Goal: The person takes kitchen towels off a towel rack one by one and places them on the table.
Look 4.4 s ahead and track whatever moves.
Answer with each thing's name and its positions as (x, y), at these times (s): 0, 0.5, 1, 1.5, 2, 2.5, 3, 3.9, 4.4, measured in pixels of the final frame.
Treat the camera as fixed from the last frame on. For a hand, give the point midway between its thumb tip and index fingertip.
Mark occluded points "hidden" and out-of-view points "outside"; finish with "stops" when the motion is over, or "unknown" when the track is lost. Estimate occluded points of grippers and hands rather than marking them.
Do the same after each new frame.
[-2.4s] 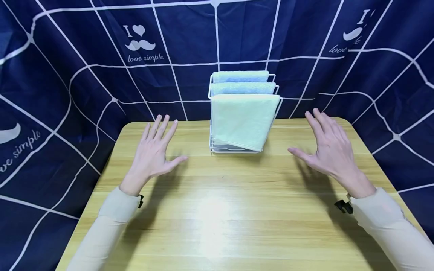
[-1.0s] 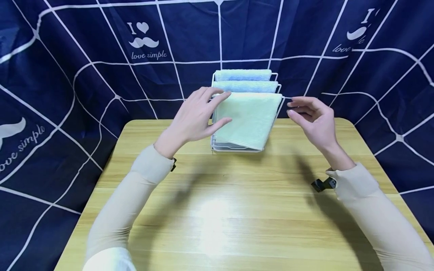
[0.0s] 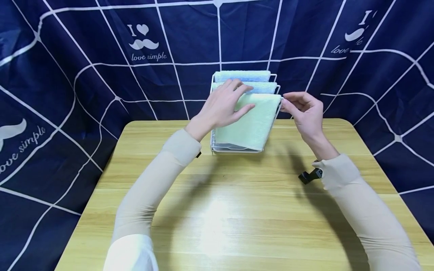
light green towel: (245, 121) (245, 121) (245, 121) (245, 120) (246, 117) (247, 113) (246, 112) (238, 108) (232, 99)
left hand: (260, 96) (262, 97) (264, 97) (264, 97) (262, 94) (260, 89) (257, 88) (241, 82) (231, 72)

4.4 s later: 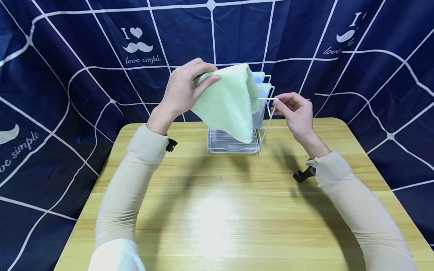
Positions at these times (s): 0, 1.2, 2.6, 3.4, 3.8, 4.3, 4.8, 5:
light green towel: (226, 101) (206, 86) (164, 88) (155, 123) (158, 135) (162, 148) (171, 157) (173, 157)
left hand: (224, 74) (193, 59) (145, 60) (146, 101) (152, 115) (160, 131) (172, 140) (175, 140)

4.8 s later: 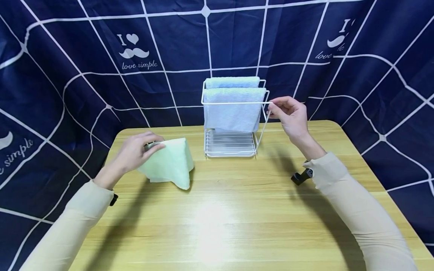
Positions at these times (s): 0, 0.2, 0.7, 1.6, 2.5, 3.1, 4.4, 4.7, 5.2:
light green towel: (168, 162) (170, 162) (174, 159) (176, 154) (179, 149) stops
left hand: (169, 145) (172, 145) (176, 140) (185, 133) (189, 127) (191, 127) (187, 118) (191, 113) (197, 100)

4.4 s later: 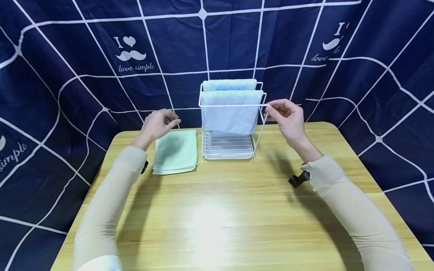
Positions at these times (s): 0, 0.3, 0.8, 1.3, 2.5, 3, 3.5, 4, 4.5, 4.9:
left hand: (185, 120) (189, 115) (194, 102) (207, 91) (234, 91) (237, 91) stops

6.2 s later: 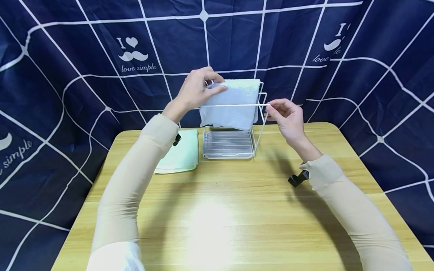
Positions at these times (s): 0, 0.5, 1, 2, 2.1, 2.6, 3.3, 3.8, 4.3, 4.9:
light blue towel: (230, 105) (230, 101) (229, 98) (224, 89) (223, 88) (212, 87) (184, 93) (179, 109) (172, 127) (177, 150)
left hand: (232, 86) (229, 84) (225, 81) (211, 69) (209, 69) (195, 62) (171, 64) (164, 86) (158, 103) (169, 131)

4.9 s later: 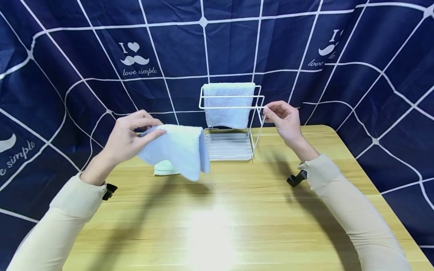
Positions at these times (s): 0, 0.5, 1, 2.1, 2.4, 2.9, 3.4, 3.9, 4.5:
light blue towel: (176, 148) (178, 171) (173, 188) (164, 211) (168, 206) (172, 202) (171, 202) (168, 200) (168, 199)
left hand: (168, 130) (170, 155) (166, 174) (161, 197) (168, 189) (177, 181) (178, 180) (173, 179) (177, 177)

